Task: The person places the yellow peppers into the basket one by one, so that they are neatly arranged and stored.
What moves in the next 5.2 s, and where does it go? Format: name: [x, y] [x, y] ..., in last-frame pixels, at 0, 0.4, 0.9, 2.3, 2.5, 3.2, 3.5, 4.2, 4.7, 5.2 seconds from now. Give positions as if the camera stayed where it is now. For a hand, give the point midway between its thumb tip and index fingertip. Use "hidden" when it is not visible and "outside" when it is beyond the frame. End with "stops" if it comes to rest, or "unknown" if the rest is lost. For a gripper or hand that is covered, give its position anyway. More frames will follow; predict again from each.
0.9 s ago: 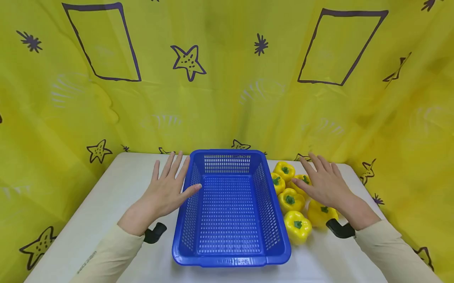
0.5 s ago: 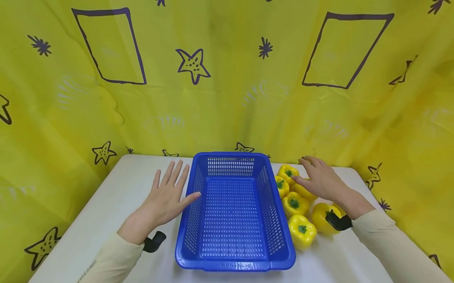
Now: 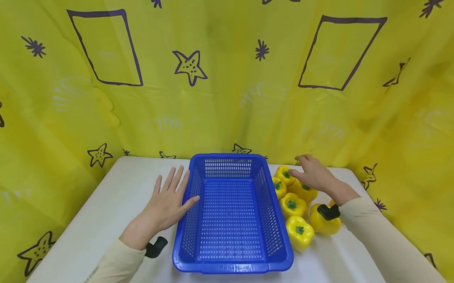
yellow bell pepper: [285, 175] [285, 175] [285, 175] [281, 173] [280, 174] [281, 168] [282, 161] [260, 160] [239, 170] [230, 177]
right hand: [297, 165] [298, 164] [292, 166] [282, 173] [280, 174] [283, 165] [284, 159] [261, 160] [241, 171] [231, 178]

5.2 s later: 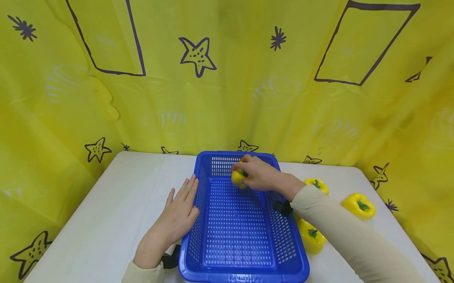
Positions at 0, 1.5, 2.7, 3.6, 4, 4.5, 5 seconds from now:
yellow bell pepper: [289, 188] [289, 188] [289, 188] [289, 184] [289, 183] [289, 182] [291, 177]
right hand: [239, 177] [239, 169] [291, 170] [282, 185] [283, 184] [283, 183] [290, 177]

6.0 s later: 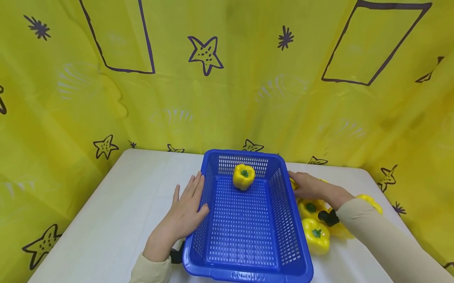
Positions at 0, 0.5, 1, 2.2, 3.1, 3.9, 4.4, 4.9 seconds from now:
yellow bell pepper: [293, 185] [295, 179] [299, 169] [290, 163] [273, 170] [265, 175] [262, 180] [262, 179]
right hand: [286, 186] [291, 182] [302, 170] [293, 163] [274, 169] [266, 173] [262, 179] [263, 176]

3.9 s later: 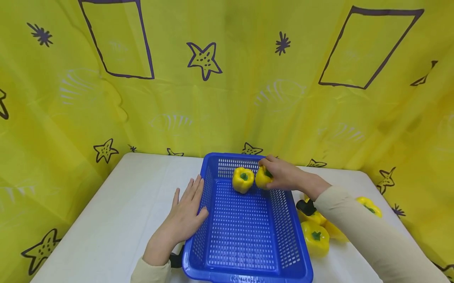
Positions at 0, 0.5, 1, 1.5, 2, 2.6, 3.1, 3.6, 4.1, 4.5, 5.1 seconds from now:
right hand: [265, 175] [262, 182] [262, 179] [273, 169] [291, 169] [304, 181] [312, 189] [313, 193] [313, 194] [315, 197] [315, 190]

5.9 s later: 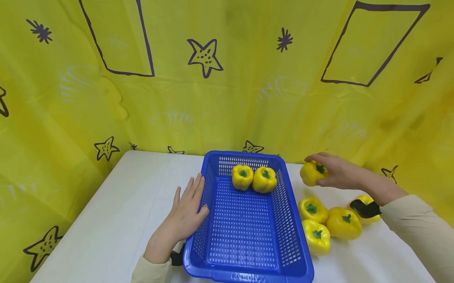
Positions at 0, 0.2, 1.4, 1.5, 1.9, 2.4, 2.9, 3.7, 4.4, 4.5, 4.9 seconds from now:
yellow bell pepper: [314, 173] [310, 168] [272, 174] [268, 176] [255, 184] [247, 192] [247, 198] stops
right hand: [315, 172] [311, 168] [273, 173] [268, 176] [255, 185] [246, 195] [246, 199] [270, 183] [296, 184] [299, 187] [304, 200]

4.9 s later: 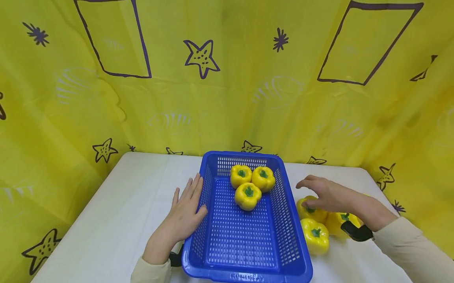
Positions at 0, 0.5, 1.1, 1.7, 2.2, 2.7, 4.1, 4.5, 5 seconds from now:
yellow bell pepper: [311, 209] [311, 209] [308, 206] [307, 203] [307, 197] [309, 189] [278, 184] [271, 192] [268, 196]
right hand: [302, 199] [304, 210] [304, 208] [304, 205] [304, 197] [306, 189] [276, 184] [269, 194] [266, 199]

